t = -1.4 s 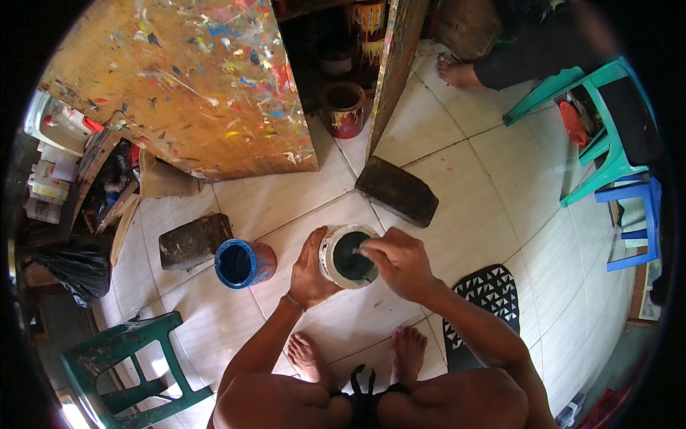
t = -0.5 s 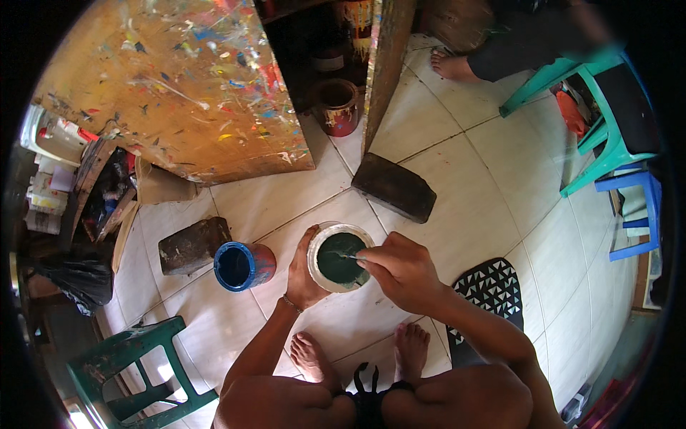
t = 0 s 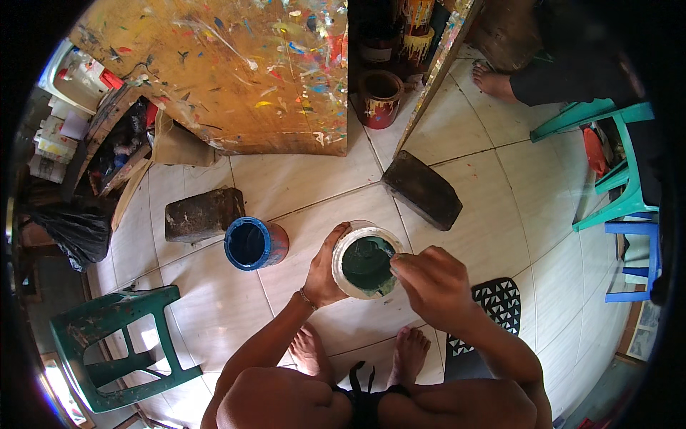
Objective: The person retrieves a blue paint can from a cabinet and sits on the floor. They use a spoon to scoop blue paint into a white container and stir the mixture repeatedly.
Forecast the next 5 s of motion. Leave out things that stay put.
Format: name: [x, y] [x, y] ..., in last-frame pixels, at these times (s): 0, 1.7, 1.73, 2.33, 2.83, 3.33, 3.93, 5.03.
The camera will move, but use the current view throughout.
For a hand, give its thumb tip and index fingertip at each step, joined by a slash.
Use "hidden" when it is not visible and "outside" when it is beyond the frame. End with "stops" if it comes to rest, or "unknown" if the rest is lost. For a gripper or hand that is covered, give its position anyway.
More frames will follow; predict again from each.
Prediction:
paint-stained spoon: [387, 255] [375, 269] [375, 269] [379, 258] [381, 253] [384, 248] hidden [380, 250]
right hand: [400, 273]/[398, 262] [381, 275]/[381, 270] [384, 271]/[384, 265] [385, 264]/[386, 258] [384, 265]/[384, 259] [384, 263]/[386, 259] [388, 259]/[387, 254] [381, 264]/[382, 258]

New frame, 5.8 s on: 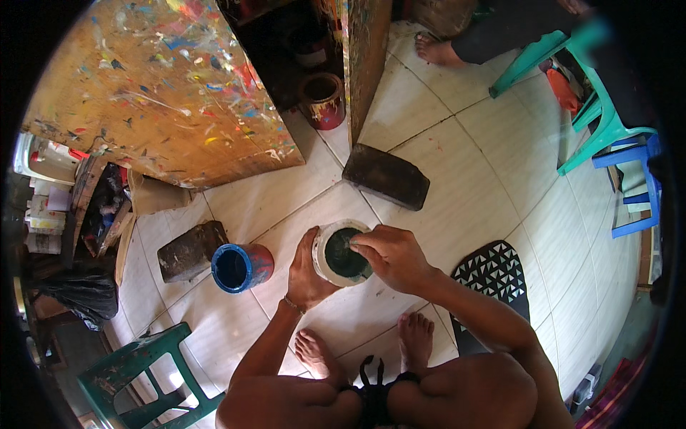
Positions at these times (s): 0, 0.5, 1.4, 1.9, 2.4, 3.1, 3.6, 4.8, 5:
white paint container: [343, 252] [345, 251] [344, 253] [345, 250] [345, 253] [346, 251] [339, 254] [338, 236] [338, 235]
paint-stained spoon: [348, 245] [348, 247] [348, 252] [351, 251] [354, 250] [354, 242] [354, 248] [364, 204] [366, 203]
left hand: [353, 276]/[316, 226] [353, 277]/[317, 227] [353, 277]/[316, 226] [352, 276]/[316, 227] [354, 276]/[316, 225] [354, 276]/[320, 227] [355, 282]/[317, 227] [359, 267]/[317, 211] [361, 266]/[318, 210]
right hand: [354, 259]/[353, 255] [354, 258]/[355, 255] [352, 261]/[353, 258] [357, 256]/[358, 254] [358, 258]/[357, 252] [359, 255]/[358, 250] [369, 249]/[369, 243] [406, 182]/[402, 179] [410, 182]/[407, 180]

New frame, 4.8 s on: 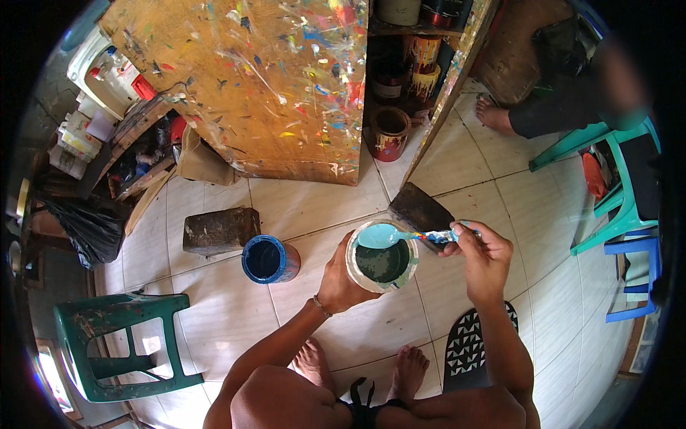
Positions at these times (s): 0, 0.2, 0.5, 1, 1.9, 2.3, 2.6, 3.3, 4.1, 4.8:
blue paint can: [269, 260] [269, 260] [269, 260] [269, 260] [269, 260] [269, 260] [269, 260] [269, 260] [296, 266] [322, 258]
paint-stained spoon: [416, 236] [418, 236] [415, 241] [387, 258] [394, 263] [392, 268] [393, 263] [400, 249] [399, 259] [411, 259]
left hand: [386, 292]/[365, 231] [388, 291]/[367, 230] [386, 289]/[364, 231] [379, 289]/[358, 241] [380, 285]/[360, 238] [379, 286]/[361, 238] [380, 286]/[359, 237] [296, 300]/[252, 287] [307, 289]/[267, 250] [319, 280]/[303, 233]
right hand: [456, 227]/[452, 224] [459, 228]/[456, 226] [446, 235]/[443, 230] [397, 270]/[393, 260] [417, 284]/[402, 274] [415, 283]/[403, 271] [414, 277]/[404, 267] [437, 237]/[430, 235] [433, 262]/[424, 259] [450, 253]/[438, 254]

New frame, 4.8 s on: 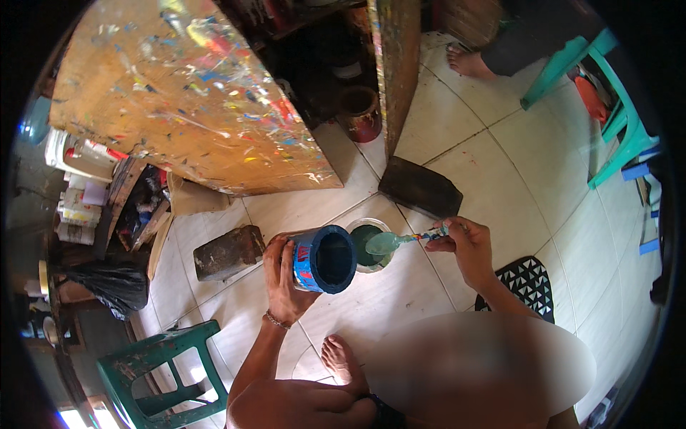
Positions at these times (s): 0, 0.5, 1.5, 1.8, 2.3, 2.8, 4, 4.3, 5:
blue paint can: [318, 258] [315, 252] [332, 254] [334, 251] [336, 248] [334, 252] [314, 252] [302, 258] [308, 268]
paint-stained spoon: [408, 238] [397, 247] [360, 248] [357, 243] [363, 244] [366, 242] [396, 238] [397, 235] [379, 241]
left hand: [324, 280]/[290, 240] [314, 271]/[283, 238] [326, 272]/[296, 238] [327, 270]/[297, 235] [327, 267]/[294, 231] [330, 271]/[292, 236] [331, 275]/[278, 243] [330, 284]/[291, 257] [337, 292]/[310, 271]
right hand: [448, 222]/[437, 226] [437, 230]/[424, 230] [365, 251]/[362, 247] [363, 247]/[360, 244] [372, 236]/[369, 238] [380, 230]/[370, 231] [433, 218]/[421, 225] [429, 219]/[421, 225] [376, 255]/[381, 251]

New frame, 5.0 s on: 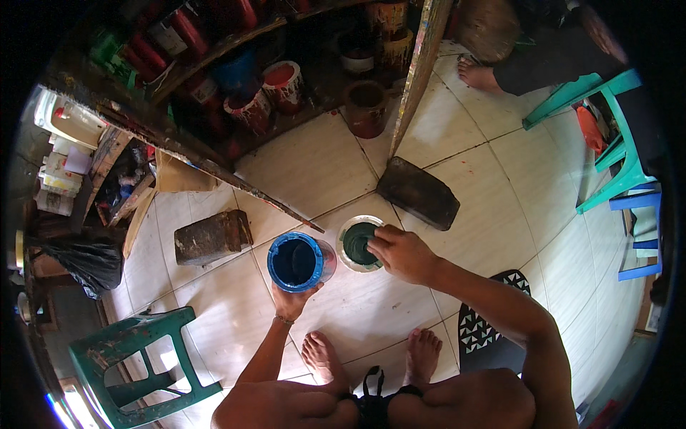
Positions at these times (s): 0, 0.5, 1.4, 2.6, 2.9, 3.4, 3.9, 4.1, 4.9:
white paint container: [361, 243] [361, 243] [361, 243] [377, 255] stops
paint-stained spoon: [374, 241] [370, 244] hidden hidden [390, 253] stops
left hand: [321, 288]/[295, 264] [323, 288]/[296, 266] [381, 280]/[335, 241] [383, 274]/[362, 233] [386, 276]/[364, 233] [388, 277]/[366, 233] [386, 279]/[362, 232] [383, 276]/[360, 231] [386, 282]/[363, 234]
right hand: [370, 254]/[375, 251] [370, 250]/[378, 250] [370, 247]/[373, 244] [388, 272]/[388, 266] [394, 267]/[395, 262] [393, 266]/[393, 263] [391, 269]/[394, 266] [395, 264]/[396, 260] [392, 268]/[394, 266]

